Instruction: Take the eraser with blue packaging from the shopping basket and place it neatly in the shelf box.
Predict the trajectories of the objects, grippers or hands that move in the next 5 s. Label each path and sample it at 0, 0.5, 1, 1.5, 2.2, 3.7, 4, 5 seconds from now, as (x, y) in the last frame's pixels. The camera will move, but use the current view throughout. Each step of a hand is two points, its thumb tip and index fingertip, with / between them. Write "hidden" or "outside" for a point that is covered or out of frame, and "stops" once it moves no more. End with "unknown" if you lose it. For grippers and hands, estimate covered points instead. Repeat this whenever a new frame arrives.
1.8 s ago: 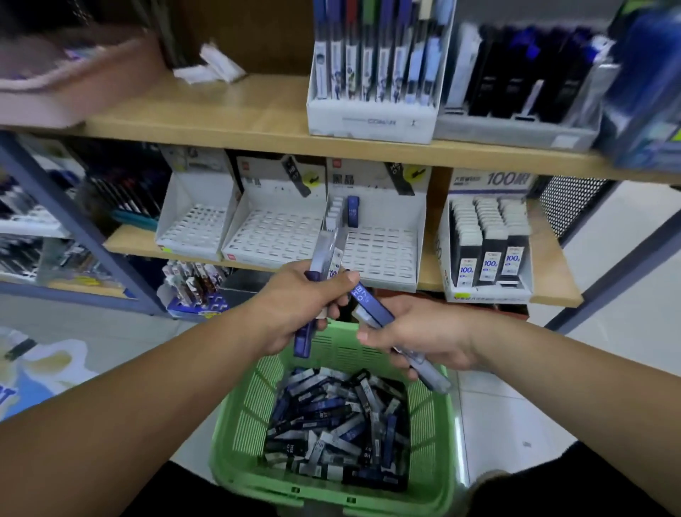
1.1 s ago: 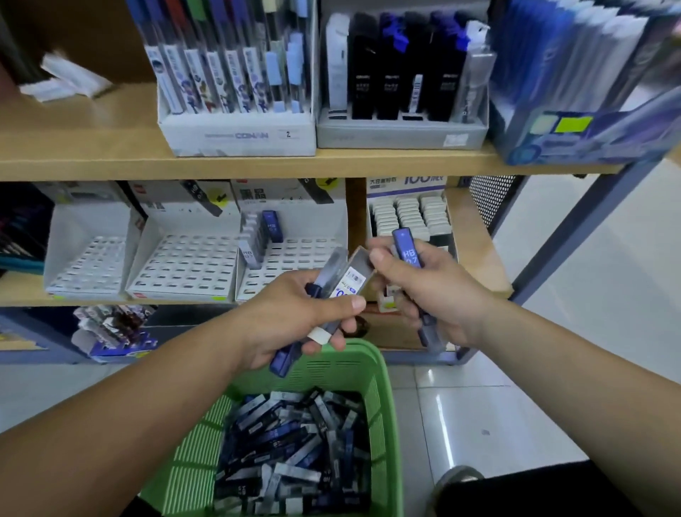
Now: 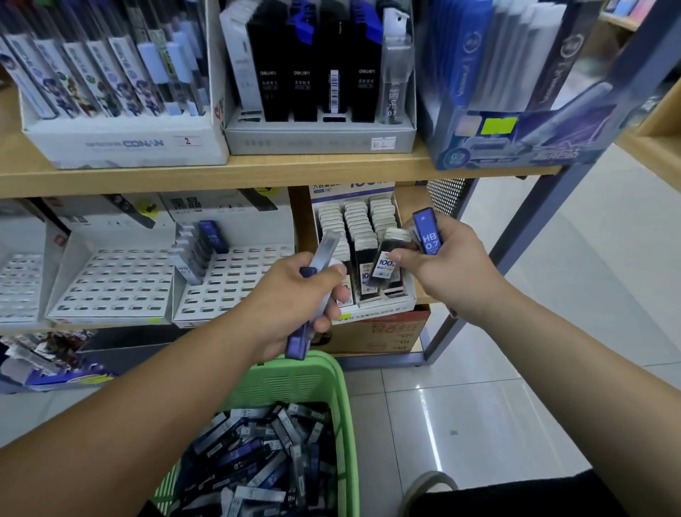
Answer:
black lead case with white 100 label: (388, 258) (369, 270) (368, 275) (368, 275) hidden (359, 267) stops
blue HB 0.7 lead case: (430, 237) (402, 245) (394, 248) (395, 255) (285, 242) (192, 256) (157, 281) (192, 254)
blue HB 0.7 lead case: (302, 320) (291, 336) (290, 339) (291, 341) (163, 368) (98, 361) (53, 297) (112, 335)
grey HB 0.7 lead case: (313, 275) (329, 286) (329, 288) (326, 283) (237, 294) (178, 274) (176, 273) (170, 270)
grey HB 0.7 lead case: (323, 258) (318, 277) (318, 276) (313, 279) (185, 285) (136, 294) (111, 288) (162, 280)
left hand: (342, 270)/(340, 278) (332, 303)/(333, 298) (335, 306)/(335, 297) (333, 288)/(333, 289) (212, 295)/(226, 302) (138, 315)/(133, 302) (103, 284)/(102, 288) (85, 267)/(101, 297)
right hand: (391, 248)/(395, 228) (374, 265)/(376, 245) (370, 267)/(369, 248) (371, 269)/(374, 243) (245, 262)/(252, 267) (169, 265)/(175, 252) (131, 299)/(128, 280) (173, 268)/(169, 260)

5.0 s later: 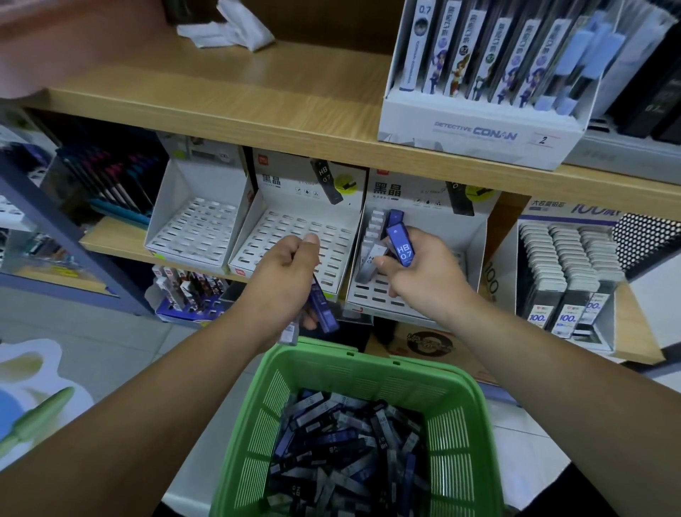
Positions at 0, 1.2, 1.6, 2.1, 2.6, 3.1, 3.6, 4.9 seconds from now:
blue HB 0.7 lead case: (402, 245) (409, 236) (462, 225) (441, 218) (429, 216) (410, 237) (419, 242) (472, 260)
blue HB 0.7 lead case: (321, 306) (342, 257) (398, 238) (414, 228) (402, 236) (389, 237) (397, 234) (397, 234)
grey HB 0.7 lead case: (291, 328) (284, 334) (317, 342) (327, 331) (336, 320) (350, 274) (359, 261) (364, 278)
grey HB 0.7 lead case: hidden hidden (472, 305) hidden hidden hidden (452, 322) (444, 295)
left hand: (314, 235)/(314, 266) (333, 261)/(333, 254) (368, 254)/(368, 273) (376, 299)/(368, 300) (334, 261)/(349, 262) (326, 245)/(331, 240) (339, 245)/(340, 246) (359, 282)/(372, 267)
right hand: (377, 254)/(380, 245) (383, 256)/(373, 239) (420, 229)/(422, 228) (424, 225)/(423, 219) (414, 225)/(413, 209) (394, 248)/(390, 232) (380, 257)/(379, 257) (429, 255)/(424, 244)

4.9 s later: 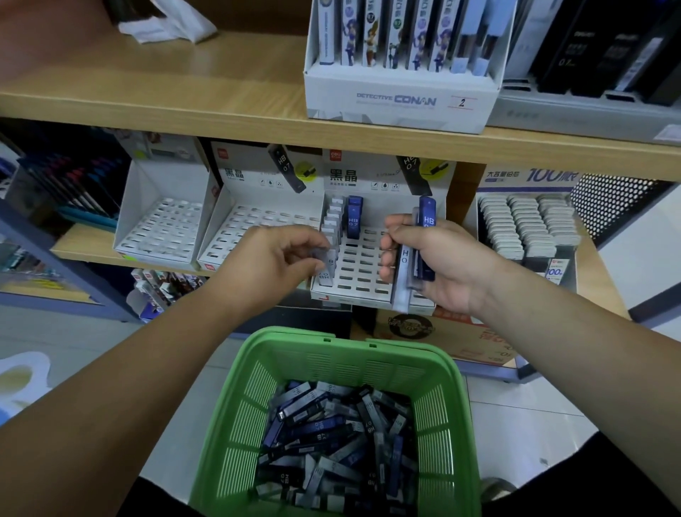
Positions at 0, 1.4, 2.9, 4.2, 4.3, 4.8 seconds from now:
blue HB 0.7 lead case: (428, 235) (390, 254) (338, 244) (428, 225) (428, 223) (425, 212)
blue HB 0.7 lead case: (419, 267) hidden hidden (383, 242) (378, 238) (377, 214)
grey HB 0.7 lead case: (325, 261) (315, 260) (308, 269) (326, 243) stops
grey HB 0.7 lead case: (403, 272) (415, 321) hidden (391, 259) (389, 259) (360, 239)
left hand: (320, 266)/(331, 249) (308, 257)/(308, 236) (316, 288)/(307, 276) (379, 280)/(375, 281) (377, 278)/(370, 276) (338, 260)/(356, 260)
right hand: (386, 233)/(380, 222) (360, 264)/(357, 269) (337, 260)/(336, 245) (393, 225)/(382, 227) (389, 227)/(379, 235) (386, 206)/(380, 222)

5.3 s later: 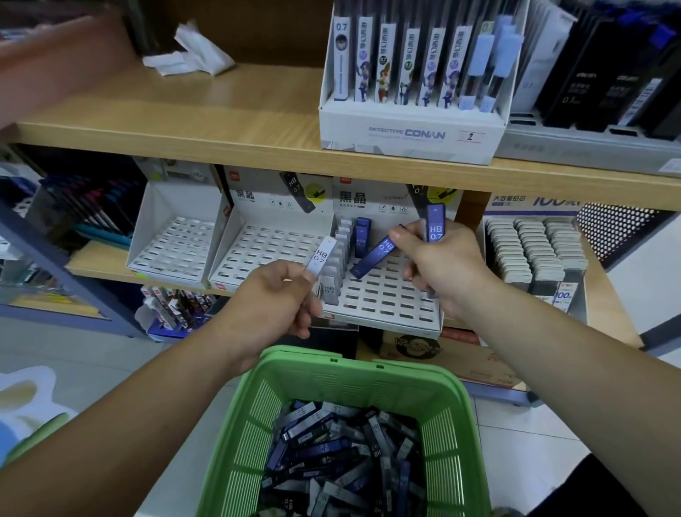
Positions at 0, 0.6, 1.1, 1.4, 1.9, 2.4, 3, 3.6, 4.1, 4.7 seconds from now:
blue HB 0.7 lead case: (435, 228) (383, 225) (400, 218) (426, 216) (417, 209) (409, 212) (394, 226) (417, 248) (416, 230) (413, 214)
blue HB 0.7 lead case: (373, 257) (357, 245) stops
grey HB 0.7 lead case: (317, 262) (323, 267) (343, 261) (387, 243) (387, 236) (385, 236) (378, 239) (392, 264) (363, 267) (381, 239)
left hand: (311, 274)/(315, 287) (319, 279)/(323, 286) (329, 289)/(336, 284) (352, 302)/(354, 299) (355, 311)/(359, 305) (354, 314)/(357, 303) (355, 314)/(356, 302) (386, 290)/(389, 299) (345, 294)/(357, 306) (344, 311)/(351, 312)
right hand: (394, 230)/(398, 236) (356, 234)/(362, 226) (364, 221)/(364, 225) (391, 220)/(393, 220) (383, 227)/(390, 220) (389, 221)/(388, 219) (382, 232)/(382, 228) (395, 216)/(371, 235) (375, 243)/(369, 228) (385, 227)/(391, 220)

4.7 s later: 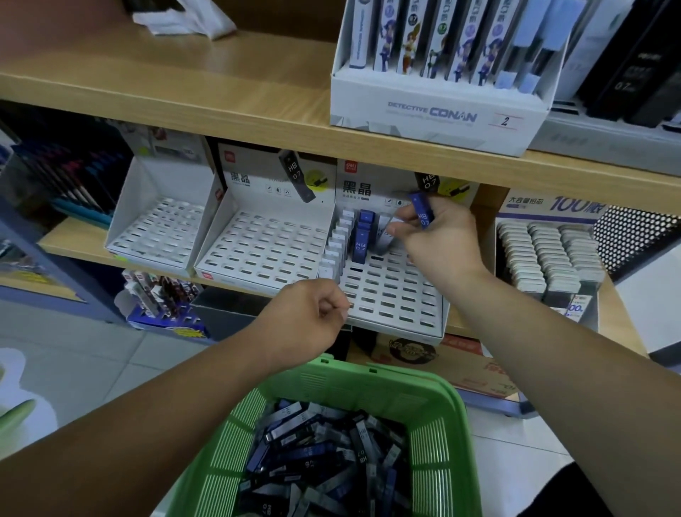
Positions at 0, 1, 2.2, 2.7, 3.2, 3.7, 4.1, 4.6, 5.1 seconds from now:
blue HB 0.7 lead case: (422, 211) (413, 223) (412, 231) (394, 265) (391, 250) (373, 244) stops
left hand: (342, 311)/(349, 313) (347, 315)/(350, 315) (349, 321)/(358, 294) (377, 301)/(393, 283) (352, 299)/(351, 295) (338, 306)/(346, 300) (340, 313)/(348, 298) (376, 344)/(380, 301) (423, 369)/(428, 299)
right hand: (391, 223)/(398, 215) (378, 230)/(384, 222) (395, 236)/(395, 238) (413, 201)/(363, 224) (403, 236)/(409, 224) (379, 238)/(388, 234) (373, 250)/(375, 233) (438, 333)/(461, 342) (497, 334)/(515, 344)

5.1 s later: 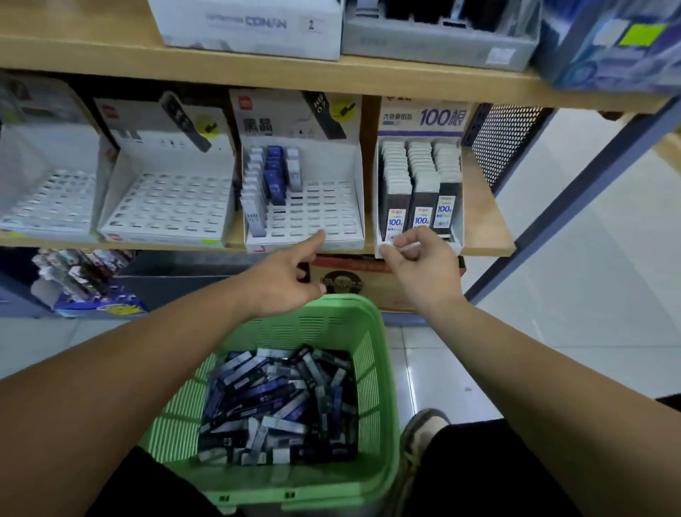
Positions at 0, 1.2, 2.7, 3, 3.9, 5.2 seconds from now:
bunch of grey and black lead cases: hidden hidden (328, 375) (326, 372) (346, 364) (300, 353)
bunch of blue and grey lead cases: hidden hidden hidden (246, 404) (240, 430) (234, 374)
left hand: (326, 286)/(325, 227) (232, 409)/(234, 394) (258, 422)/(251, 397) (248, 421)/(239, 403) (236, 454)/(234, 432) (270, 374)/(249, 387)
right hand: (384, 246)/(398, 250) (281, 387)/(317, 362) (303, 388)/(313, 382) (306, 383)/(318, 377) (330, 368)/(334, 360) (263, 363)/(281, 367)

